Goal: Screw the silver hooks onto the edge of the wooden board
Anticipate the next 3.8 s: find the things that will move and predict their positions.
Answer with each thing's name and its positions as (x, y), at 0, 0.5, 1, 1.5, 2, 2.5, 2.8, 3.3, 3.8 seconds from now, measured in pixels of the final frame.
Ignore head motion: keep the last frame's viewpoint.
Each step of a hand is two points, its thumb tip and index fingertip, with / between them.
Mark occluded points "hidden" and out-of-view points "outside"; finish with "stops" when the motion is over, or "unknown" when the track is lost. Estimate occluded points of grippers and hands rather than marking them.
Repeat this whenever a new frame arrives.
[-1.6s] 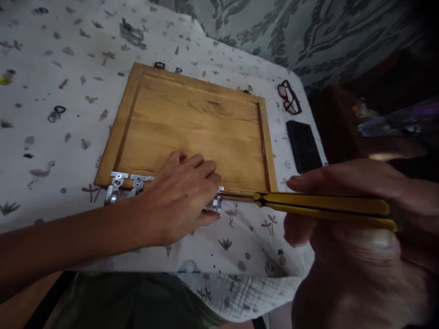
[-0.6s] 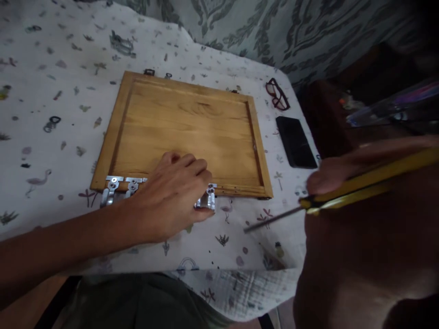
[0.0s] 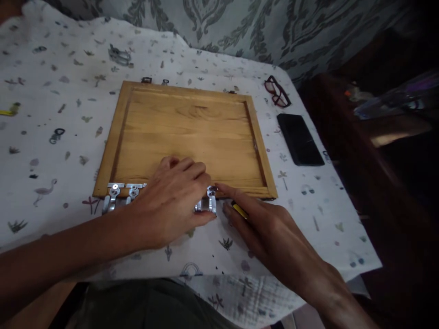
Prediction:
left hand: (212, 213)/(201, 195) (211, 212)/(200, 195) (204, 212)/(191, 190) (201, 220)/(198, 191) (201, 215)/(199, 192) (204, 217)/(200, 192) (211, 214)/(199, 193) stops
right hand: (229, 204)/(214, 185) (241, 213)/(217, 189) (250, 220)/(218, 190) (249, 221)/(219, 191) (253, 217)/(218, 188) (251, 217)/(216, 189) (255, 217)/(217, 189) stops

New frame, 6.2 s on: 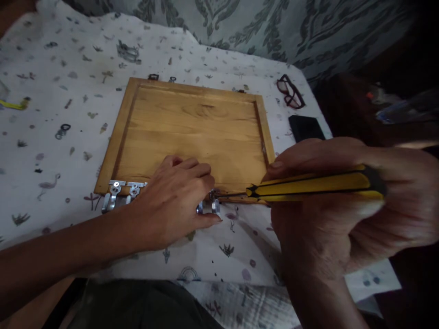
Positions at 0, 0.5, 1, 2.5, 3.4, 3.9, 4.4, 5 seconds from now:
yellow and black screwdriver: (300, 188) (284, 184) hidden (295, 165) (291, 183) (292, 188) (292, 185) (293, 182)

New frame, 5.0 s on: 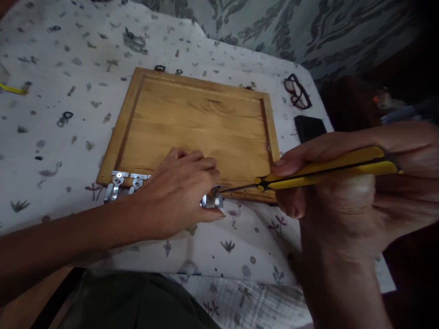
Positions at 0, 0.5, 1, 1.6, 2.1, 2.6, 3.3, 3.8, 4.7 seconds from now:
yellow and black screwdriver: (312, 175) (305, 185) (305, 177) (308, 186) (305, 185) (321, 169) (313, 178) (313, 187) (330, 170)

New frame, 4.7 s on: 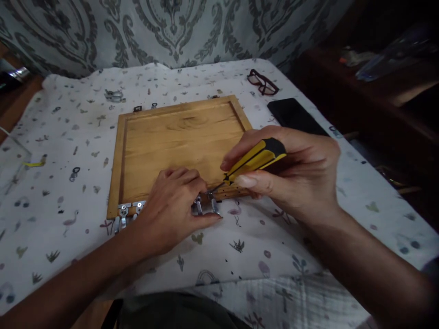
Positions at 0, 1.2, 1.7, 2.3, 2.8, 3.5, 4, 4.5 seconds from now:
yellow and black screwdriver: (248, 164) (233, 171) (230, 167) (289, 178) (266, 178) (257, 182) (243, 183) (239, 186)
right hand: (221, 180)/(230, 169) (220, 185)/(223, 178) (202, 176)/(222, 172) (278, 163)/(273, 169) (249, 173)/(250, 177) (240, 188)/(234, 179) (221, 187)/(226, 180) (228, 193)/(219, 173)

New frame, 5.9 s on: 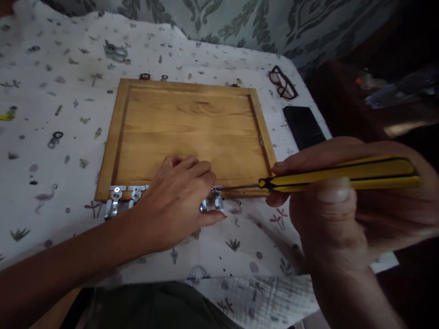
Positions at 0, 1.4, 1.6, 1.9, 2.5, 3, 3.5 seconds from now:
yellow and black screwdriver: (319, 179) hidden (321, 185) (313, 181) (310, 180) (299, 174) (318, 177)

